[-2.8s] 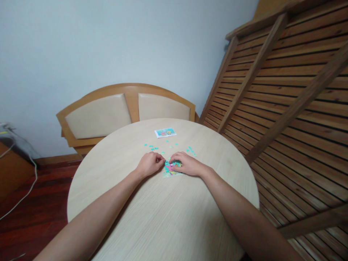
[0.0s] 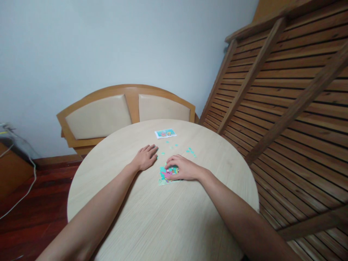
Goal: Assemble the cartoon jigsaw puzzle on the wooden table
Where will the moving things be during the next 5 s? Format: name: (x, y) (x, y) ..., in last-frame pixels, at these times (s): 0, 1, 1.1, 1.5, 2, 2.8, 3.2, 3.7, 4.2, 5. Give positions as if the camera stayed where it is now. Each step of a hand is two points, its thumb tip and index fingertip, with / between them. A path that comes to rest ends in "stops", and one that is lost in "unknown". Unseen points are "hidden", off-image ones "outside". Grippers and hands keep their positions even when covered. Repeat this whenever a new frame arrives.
partly assembled cartoon puzzle: (172, 173) (174, 172) (174, 172) (174, 172) (174, 172) (174, 172) (173, 171) (172, 169) (173, 168) (171, 166)
turquoise puzzle piece: hidden (161, 163) (160, 163) (160, 162) (160, 162) (159, 162) (160, 161) (168, 159) (181, 160) (183, 166)
left hand: (156, 155)/(157, 148) (158, 162)/(164, 162) (158, 161)/(164, 161) (158, 161)/(162, 163) (159, 162)/(161, 162) (157, 161)/(158, 162) (159, 161)/(160, 161) (169, 160)/(167, 161) (172, 175)/(178, 171) (168, 174)/(174, 170)
right hand: (167, 180)/(165, 171) (183, 158)/(182, 156) (183, 158)/(181, 156) (174, 171)/(172, 162) (184, 158)/(183, 155) (181, 160)/(180, 157) (177, 173)/(173, 164) (170, 162)/(166, 159) (181, 161)/(180, 161) (184, 168)/(185, 168)

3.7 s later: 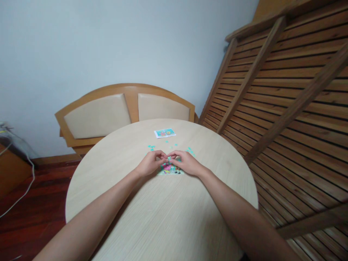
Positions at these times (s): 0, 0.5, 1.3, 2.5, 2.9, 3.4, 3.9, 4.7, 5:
turquoise puzzle piece: (167, 158) (180, 160) (183, 166) (186, 169) (185, 168) stops
left hand: (168, 159)/(167, 161) (171, 175)/(177, 170) (168, 173)/(173, 169) stops
right hand: (169, 161)/(166, 158) (181, 160)/(180, 160) (184, 167)/(185, 167) (186, 168)/(182, 167) (189, 169)/(182, 168) (187, 169)/(183, 166) (187, 169)/(184, 165) (186, 162)/(185, 161) (197, 151)/(196, 152)

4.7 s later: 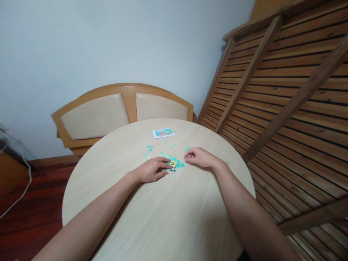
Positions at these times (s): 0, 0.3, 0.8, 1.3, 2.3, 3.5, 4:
teal puzzle piece: hidden (192, 154) (191, 154) (188, 151) hidden (182, 160) (184, 161)
right hand: (186, 161)/(185, 160) (197, 150)/(195, 151) (192, 155)/(192, 155) (188, 153)/(187, 150) (176, 152)/(173, 147) (188, 166)/(182, 165) (185, 164)/(189, 167)

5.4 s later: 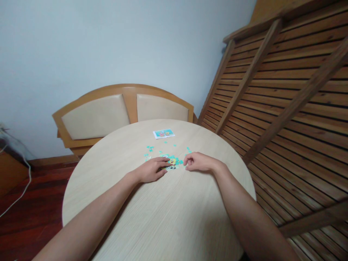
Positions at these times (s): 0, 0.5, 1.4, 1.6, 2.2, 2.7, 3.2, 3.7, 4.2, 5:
partly assembled cartoon puzzle: (170, 162) (170, 162) (169, 164) (169, 164) (165, 163) (165, 164) (164, 166) (161, 166) (160, 163) (166, 162)
pale green puzzle piece: hidden hidden (173, 157) (168, 159) (155, 169) (154, 170) (152, 169) stops
left hand: (166, 171)/(173, 166) (166, 171)/(173, 166) (169, 163)/(170, 160) (169, 159)/(167, 161) (152, 169)/(153, 170) (151, 169)/(154, 170) (147, 168)/(151, 169) stops
right hand: (188, 170)/(185, 167) (187, 170)/(186, 167) (173, 163)/(176, 160) (168, 162)/(170, 159) (166, 172)/(161, 167) (167, 171)/(163, 167) (156, 175)/(154, 168) (154, 173)/(155, 168) (153, 173)/(155, 169) (155, 166)/(156, 168)

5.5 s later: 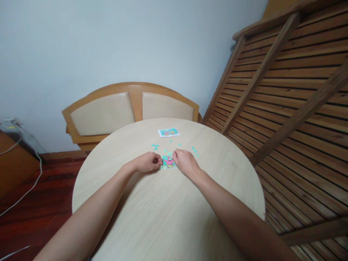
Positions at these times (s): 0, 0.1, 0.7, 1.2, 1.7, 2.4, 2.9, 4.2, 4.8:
whitish puzzle piece: hidden hidden hidden hidden (156, 157) (157, 157) (162, 161) (164, 168) (164, 168)
pale turquoise puzzle piece: hidden hidden hidden (187, 151) (194, 152) (194, 153) (194, 153) (190, 154) (189, 155)
left hand: (159, 166)/(161, 167) (160, 166)/(161, 167) (162, 169)/(162, 167) (156, 168)/(157, 169) (152, 155)/(152, 155) (156, 157)/(156, 159) (162, 160)/(162, 163) (164, 171)/(162, 169) (164, 170)/(163, 169)
right hand: (174, 154)/(174, 157) (179, 152)/(178, 155) (184, 151)/(183, 155) (189, 151)/(187, 152) (196, 154)/(192, 153) (196, 153)/(193, 153) (196, 154)/(194, 152) (192, 156)/(189, 155) (191, 157)/(188, 156)

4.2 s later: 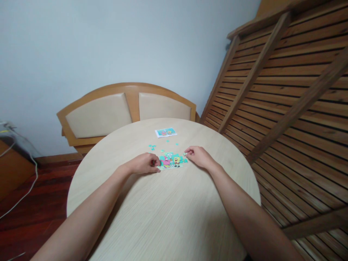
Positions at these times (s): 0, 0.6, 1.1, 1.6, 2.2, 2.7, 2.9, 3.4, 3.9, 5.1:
pale turquoise puzzle piece: (186, 154) (185, 155) (185, 157) (185, 164) stops
left hand: (159, 171)/(158, 169) (159, 170)/(159, 169) (157, 168)/(159, 170) (157, 169)/(166, 168) (157, 169)/(166, 169) (157, 169)/(166, 169) (157, 169)/(166, 169) (156, 163)/(160, 162) (147, 160)/(148, 159) (149, 169)/(151, 167)
right hand: (187, 155)/(185, 154) (187, 156)/(184, 155) (186, 159)/(185, 158) (186, 166)/(186, 165) (184, 166)/(188, 166) (185, 167)/(185, 163) (185, 167)/(184, 165) (198, 150)/(196, 150) (195, 154)/(194, 154) (193, 153)/(192, 152)

